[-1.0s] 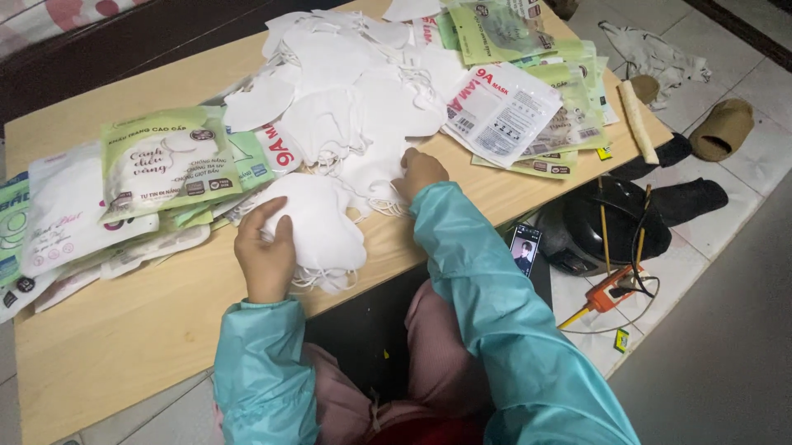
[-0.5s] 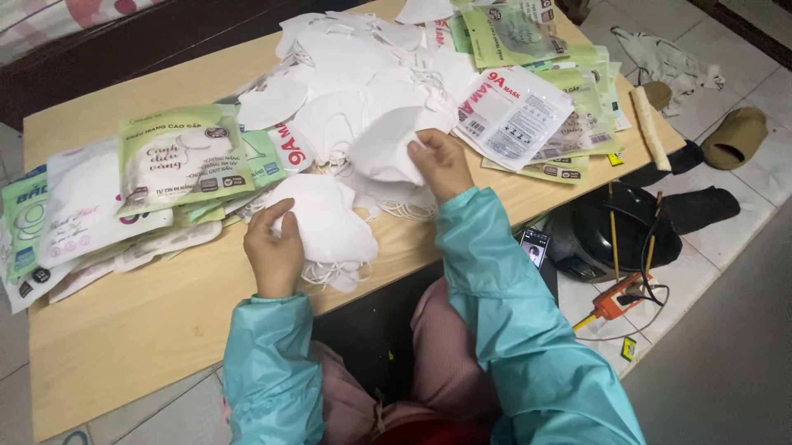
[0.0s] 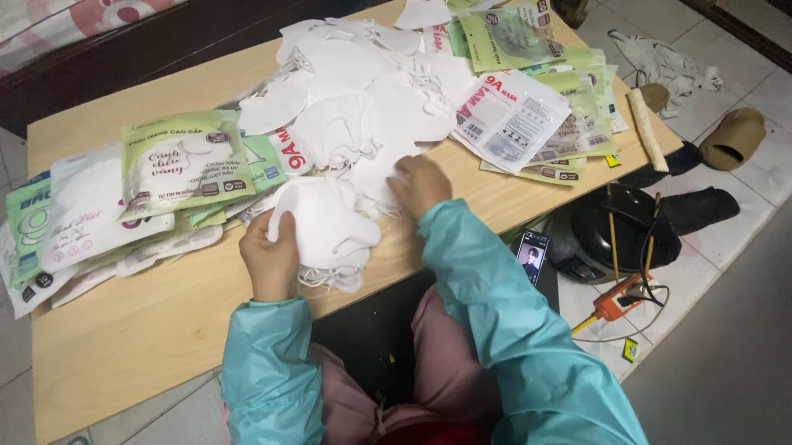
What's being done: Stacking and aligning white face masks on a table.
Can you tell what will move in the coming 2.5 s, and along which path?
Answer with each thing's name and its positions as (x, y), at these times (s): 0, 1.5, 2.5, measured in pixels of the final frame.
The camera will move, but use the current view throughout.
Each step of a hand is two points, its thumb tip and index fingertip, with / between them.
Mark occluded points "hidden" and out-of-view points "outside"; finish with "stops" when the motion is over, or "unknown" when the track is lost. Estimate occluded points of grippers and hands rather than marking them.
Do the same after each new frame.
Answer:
stack of white face masks: (322, 240) (297, 238) (314, 229)
left hand: (288, 214)/(284, 210) (264, 218)/(270, 208) (264, 209)/(291, 198)
right hand: (392, 181)/(397, 165) (352, 209)/(335, 155) (322, 253)/(317, 187)

